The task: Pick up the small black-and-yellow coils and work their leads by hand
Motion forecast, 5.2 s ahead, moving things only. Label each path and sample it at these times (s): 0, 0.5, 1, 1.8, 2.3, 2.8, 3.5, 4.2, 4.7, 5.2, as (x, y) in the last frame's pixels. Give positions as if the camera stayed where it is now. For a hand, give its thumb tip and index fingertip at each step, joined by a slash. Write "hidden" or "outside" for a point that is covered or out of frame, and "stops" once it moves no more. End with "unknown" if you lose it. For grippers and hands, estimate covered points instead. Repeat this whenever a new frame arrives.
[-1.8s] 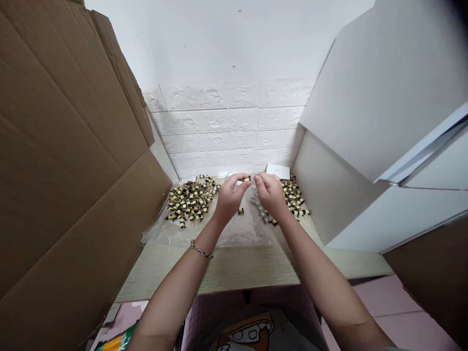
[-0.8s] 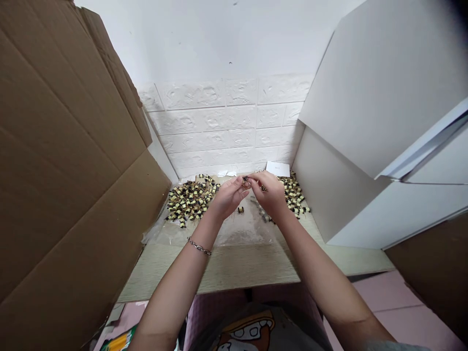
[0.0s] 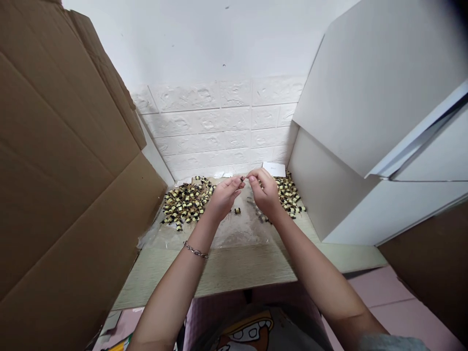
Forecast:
left hand: (240, 179)/(245, 178) (239, 178)/(243, 177) (244, 183)/(246, 179) (245, 185)/(247, 179) (245, 186)/(246, 182) (244, 185)/(244, 180) (246, 185)/(244, 179) (244, 183)/(246, 190) stops
right hand: (252, 177)/(247, 181) (250, 179)/(248, 184) (247, 178)/(247, 184) (247, 179)/(249, 185) (247, 182)/(246, 187) (249, 178)/(250, 183) (249, 176)/(254, 189) (248, 178)/(257, 189) (247, 179)/(254, 190) (246, 180)/(248, 192)

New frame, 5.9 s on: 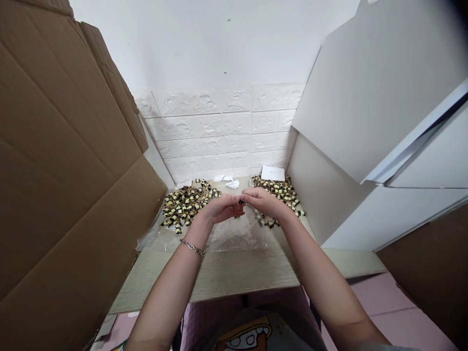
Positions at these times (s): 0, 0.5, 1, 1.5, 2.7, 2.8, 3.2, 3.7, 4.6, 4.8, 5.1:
small black-and-yellow coil: (241, 202) (239, 209) (231, 183) (236, 185) (237, 183) (237, 184) (239, 187) (241, 190) (238, 185) stops
left hand: (240, 198)/(241, 204) (239, 215)/(238, 217) (228, 181)/(235, 184) (233, 183)/(241, 186) (237, 187)/(241, 184) (239, 187)/(239, 183) (243, 193)/(243, 188) (242, 194)/(244, 191) (241, 189)/(238, 184) stops
right hand: (240, 196)/(251, 205) (235, 208)/(238, 218) (250, 181)/(247, 178) (243, 187)/(239, 185) (242, 186)/(238, 186) (241, 185)/(240, 186) (243, 187)/(241, 184) (245, 189)/(246, 191) (246, 185)/(243, 185) stops

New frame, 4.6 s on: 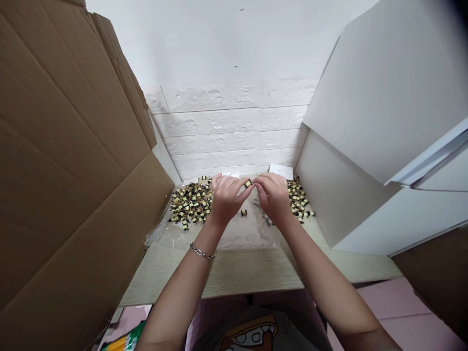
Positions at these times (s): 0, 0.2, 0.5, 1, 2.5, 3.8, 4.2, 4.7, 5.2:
left hand: (251, 188)/(248, 182) (252, 188)/(250, 183) (255, 189)/(252, 182) (254, 187)/(255, 181) (249, 181)/(256, 185) (243, 179)/(251, 185) (246, 181)/(252, 185) (249, 182)/(256, 184) (250, 182)/(256, 184)
right hand: (257, 184)/(253, 183) (259, 184)/(256, 184) (261, 184)/(255, 184) (262, 186)/(255, 185) (263, 181)/(262, 184) (258, 183)/(253, 182) stops

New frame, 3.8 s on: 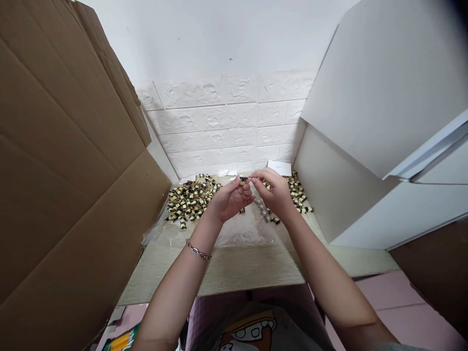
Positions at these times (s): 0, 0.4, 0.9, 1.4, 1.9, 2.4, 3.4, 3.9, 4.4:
left hand: (239, 176)/(248, 182) (242, 178)/(249, 182) (246, 179)/(253, 181) (247, 179)/(253, 181) (247, 179)/(251, 182) (251, 192)/(252, 187) (249, 187)/(249, 183) (250, 182)/(248, 179) (242, 177)/(248, 182)

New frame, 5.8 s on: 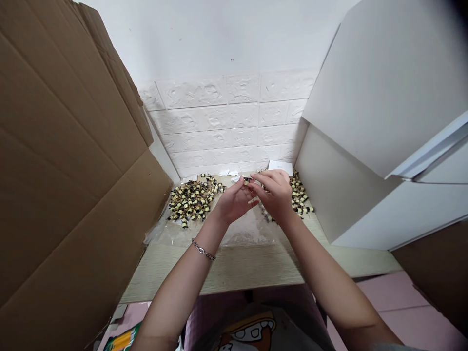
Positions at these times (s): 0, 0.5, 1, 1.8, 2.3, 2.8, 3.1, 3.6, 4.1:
small black-and-yellow coil: (246, 180) (247, 182) (247, 184) (249, 184) (247, 184) (251, 187) (256, 182) (252, 187) (251, 190)
right hand: (251, 183)/(251, 178) (250, 184)/(248, 181) (250, 184)/(247, 184) (250, 183)/(249, 182) (249, 185)/(248, 182) (253, 183)/(249, 183) (260, 176)/(257, 180) (251, 179)/(250, 187) (252, 181)/(249, 185)

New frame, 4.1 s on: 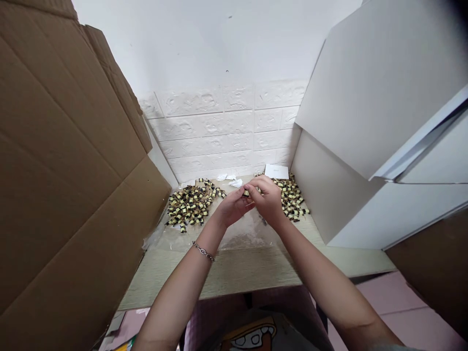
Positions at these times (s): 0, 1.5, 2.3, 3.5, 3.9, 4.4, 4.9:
small black-and-yellow coil: (247, 193) (247, 194) (244, 196) (231, 181) (233, 181) (235, 184) (236, 188)
left hand: (244, 187)/(251, 190) (245, 188)/(251, 189) (244, 188)/(251, 190) (226, 176)/(235, 177) (227, 177)/(237, 178) (231, 178)/(239, 180) (233, 180)/(242, 183)
right hand: (247, 185)/(245, 189) (246, 187)/(245, 191) (245, 189)/(241, 191) (254, 181)/(251, 184) (247, 186)/(244, 176) (239, 192)/(239, 183) (240, 192)/(239, 186)

